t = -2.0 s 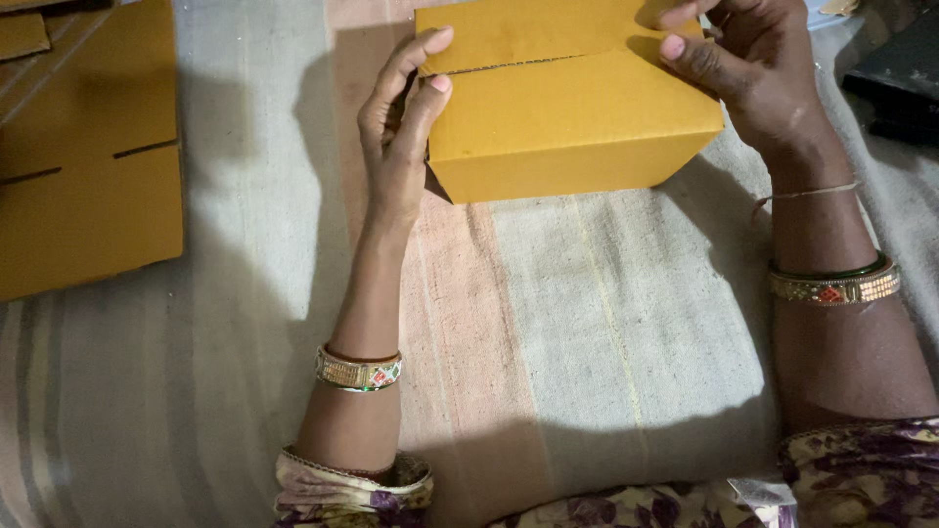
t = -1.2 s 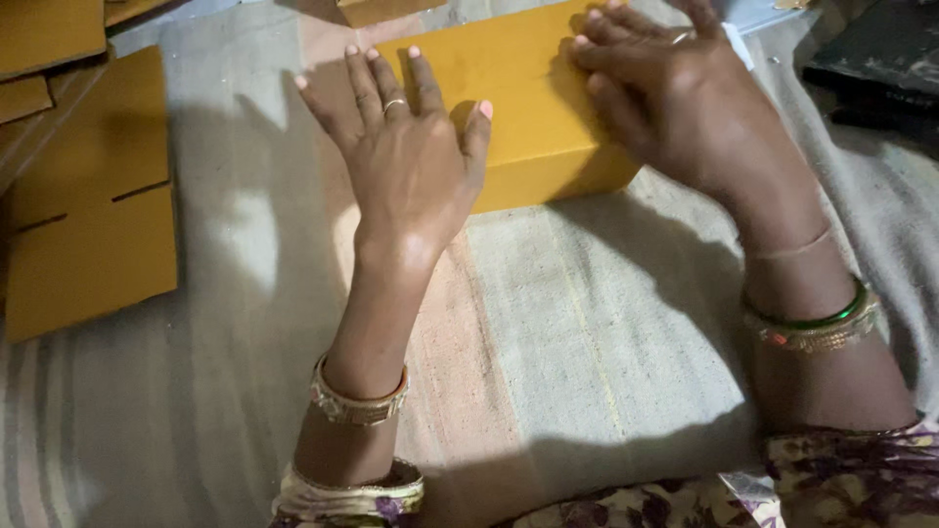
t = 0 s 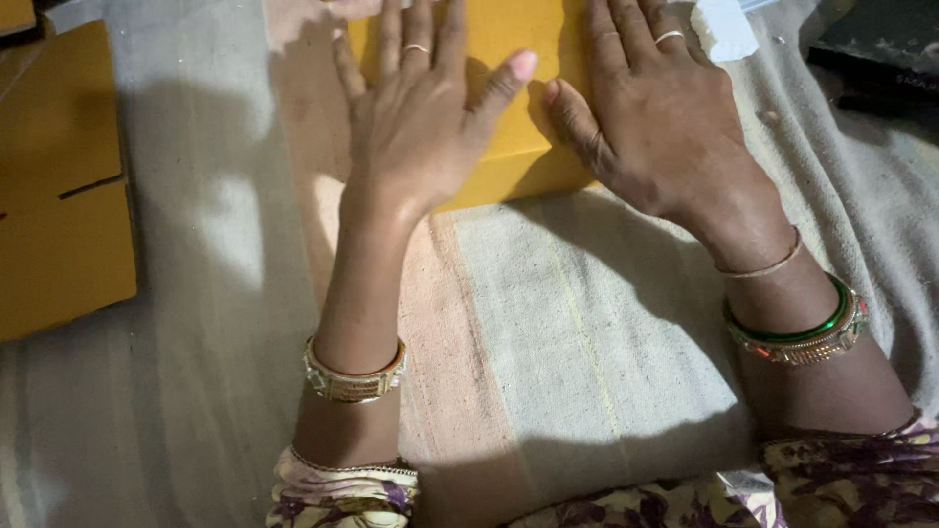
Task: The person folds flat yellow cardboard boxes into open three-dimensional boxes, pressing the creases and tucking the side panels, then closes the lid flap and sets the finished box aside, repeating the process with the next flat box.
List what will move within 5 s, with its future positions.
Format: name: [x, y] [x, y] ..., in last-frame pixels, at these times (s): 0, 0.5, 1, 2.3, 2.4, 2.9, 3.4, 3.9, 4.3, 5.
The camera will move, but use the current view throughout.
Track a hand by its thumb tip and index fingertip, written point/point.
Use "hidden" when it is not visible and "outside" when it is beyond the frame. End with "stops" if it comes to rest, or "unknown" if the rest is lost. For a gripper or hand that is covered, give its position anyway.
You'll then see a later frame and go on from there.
yellow cardboard box: [502, 100] [498, 94] [497, 95] [503, 100] [497, 97] [503, 96] [499, 46] [523, 97] stops
left hand: [528, 68]/outside [521, 56]/outside [517, 58]/outside [488, 52]/outside [443, 30]/outside [378, 64]/[400, 59] [419, 102]/[378, 35] [478, 212]/[453, 134] [442, 135]/[439, 154] [443, 120]/[367, 47]
right hand: [550, 86]/outside [532, 118]/[511, 34] [549, 92]/[561, 5] [543, 98]/outside [561, 83]/outside [592, 33]/outside [599, 69]/[602, 13] [655, 88]/[611, 73] [666, 39]/[637, 52] [613, 61]/outside

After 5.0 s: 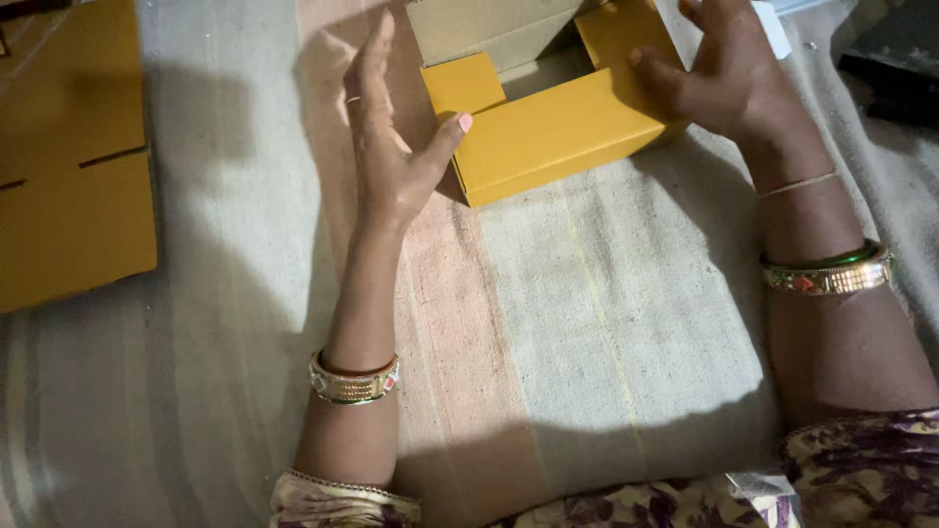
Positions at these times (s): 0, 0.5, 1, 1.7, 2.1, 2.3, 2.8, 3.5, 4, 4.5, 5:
left hand: [463, 111]/[394, 33] [466, 115]/[447, 98] [463, 111]/[415, 70] [478, 122]/[431, 52] [452, 88]/[401, 54] [435, 87]/[405, 60] [437, 90]/[399, 57] [431, 81]/[420, 50] [437, 82]/[402, 34] [451, 78]/[420, 35] [470, 95]/[398, 21]
right hand: [637, 61]/outside [631, 40]/[632, 22] [629, 42]/[665, 50] [645, 6]/outside [642, 5]/outside [631, 10]/outside [635, 18]/outside outside outside outside outside

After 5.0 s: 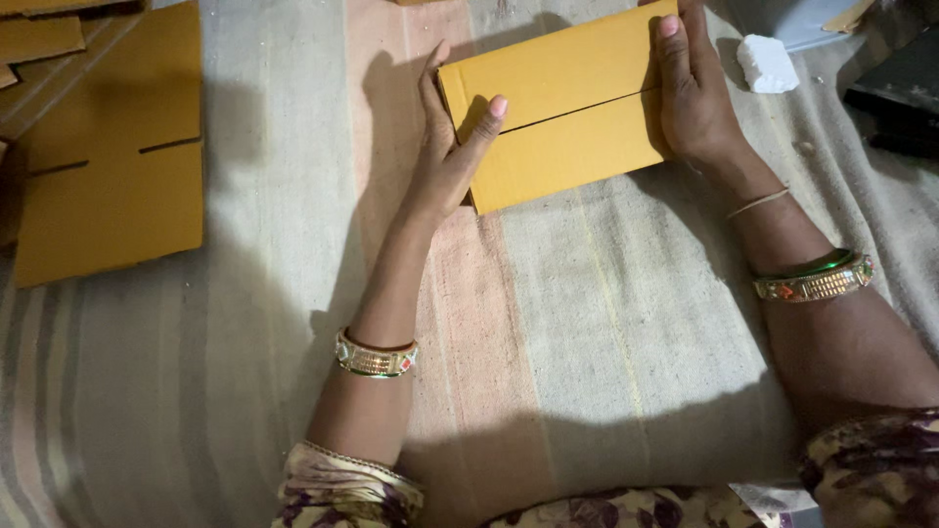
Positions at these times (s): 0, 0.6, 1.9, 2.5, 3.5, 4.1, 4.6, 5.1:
yellow cardboard box: [563, 109] [554, 105] [548, 107] [554, 112] [544, 113] [560, 110] [607, 91] [618, 122]
left hand: [495, 111]/[432, 41] [610, 185]/[535, 37] [490, 122]/[411, 80] [495, 134]/[477, 101] [490, 127]/[476, 108] [511, 136]/[497, 103] [540, 159]/[496, 99] [546, 173]/[564, 148]
right hand: [673, 26]/outside [649, 28]/[629, 17] [646, 32]/[621, 8] [654, 29]/outside [588, 65]/outside [639, 24]/outside [705, 1]/[655, 18] [683, 37]/[657, 38]

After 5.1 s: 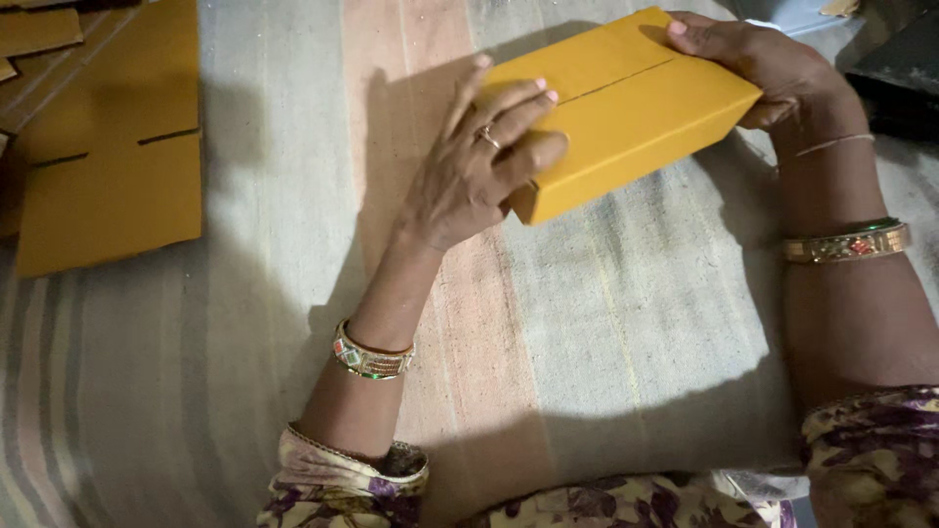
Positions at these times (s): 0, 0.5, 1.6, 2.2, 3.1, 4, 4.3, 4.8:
yellow cardboard box: [616, 111] [583, 92] [568, 101] [571, 101] [571, 125] [555, 119] stops
left hand: [544, 164]/[562, 137] [618, 167]/[552, 44] [548, 180]/[470, 52] [466, 122]/[425, 85] [504, 126]/[480, 122] [499, 129]/[466, 110] [501, 126]/[473, 101] [498, 125]/[468, 99]
right hand: [681, 25]/[655, 27] [661, 24]/[641, 6] [648, 24]/[628, 3] [663, 29]/[643, 3] [669, 45]/[645, 17] [633, 32]/[613, 20] [653, 18]/[621, 19] [636, 24]/[624, 16]

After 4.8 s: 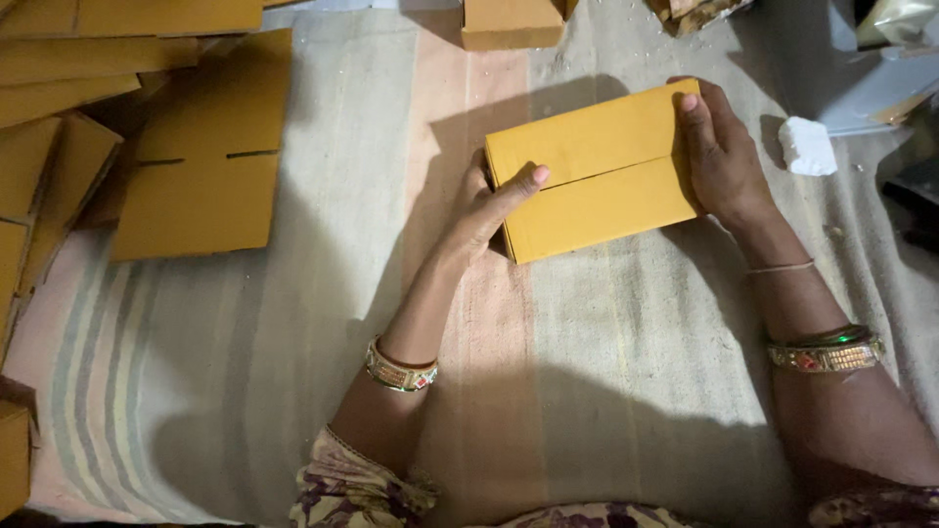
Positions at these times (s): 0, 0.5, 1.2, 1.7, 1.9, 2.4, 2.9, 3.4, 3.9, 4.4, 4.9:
yellow cardboard box: [599, 170] [601, 167] [596, 168] [589, 148] [197, 123] hidden hidden hidden hidden hidden hidden
yellow cardboard box: [205, 155] [205, 155] [205, 155] [205, 155] [205, 155] [205, 155] [201, 136] [207, 163] [590, 116] [620, 120] [599, 124]
left hand: [541, 175]/[515, 141] [542, 172]/[521, 143] [548, 167]/[523, 155] [526, 153]/[508, 132] [166, 229]/[168, 95] [148, 166]/[32, 203] [143, 198]/[143, 211] [139, 228]/[136, 240] [439, 176]/[431, 138] [516, 132]/[493, 52] [436, 129]/[405, 87]
right hand: [686, 99]/[676, 87] [532, 216]/[541, 136] [650, 122]/[684, 66] [728, 80]/[719, 55] [743, 72]/[727, 61] [669, 118]/[692, 81] [655, 134]/[679, 95] [658, 127]/[677, 95] [823, 72]/[742, 28] [792, 70]/[734, 32] [827, 84]/[756, 73]

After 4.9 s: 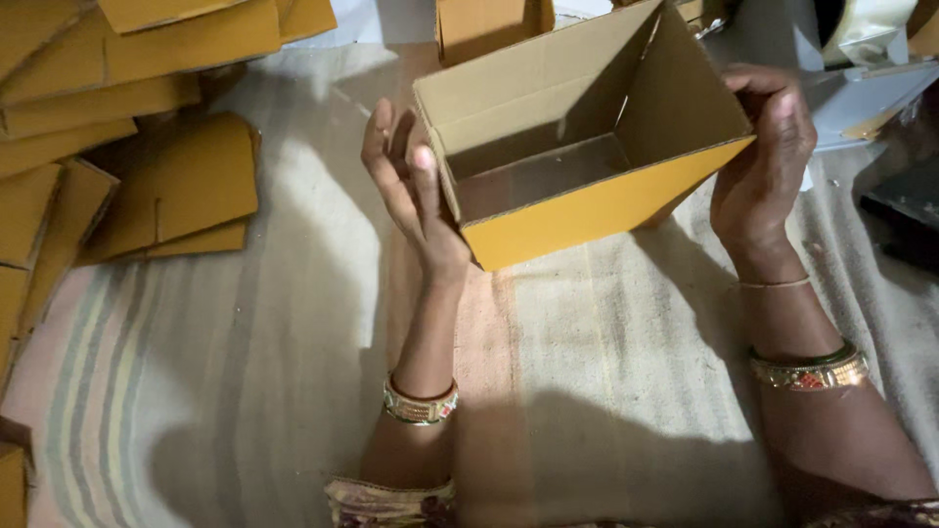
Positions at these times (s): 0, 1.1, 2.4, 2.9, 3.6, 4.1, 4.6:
yellow cardboard box: [580, 147] [580, 152] [578, 166] [571, 167] [580, 162] [571, 164] [571, 165]
left hand: [421, 158]/[391, 116] [509, 183]/[501, 206] [506, 189]/[492, 161] [495, 172]/[493, 159] [509, 172]/[480, 124] [495, 167]/[458, 109] [501, 169]/[462, 112]
right hand: [799, 103]/[732, 92] [736, 111]/[692, 152] [681, 130]/[665, 81] [659, 134]/[659, 95] [572, 181]/[558, 134] [602, 160]/[587, 96] [592, 167]/[577, 136]

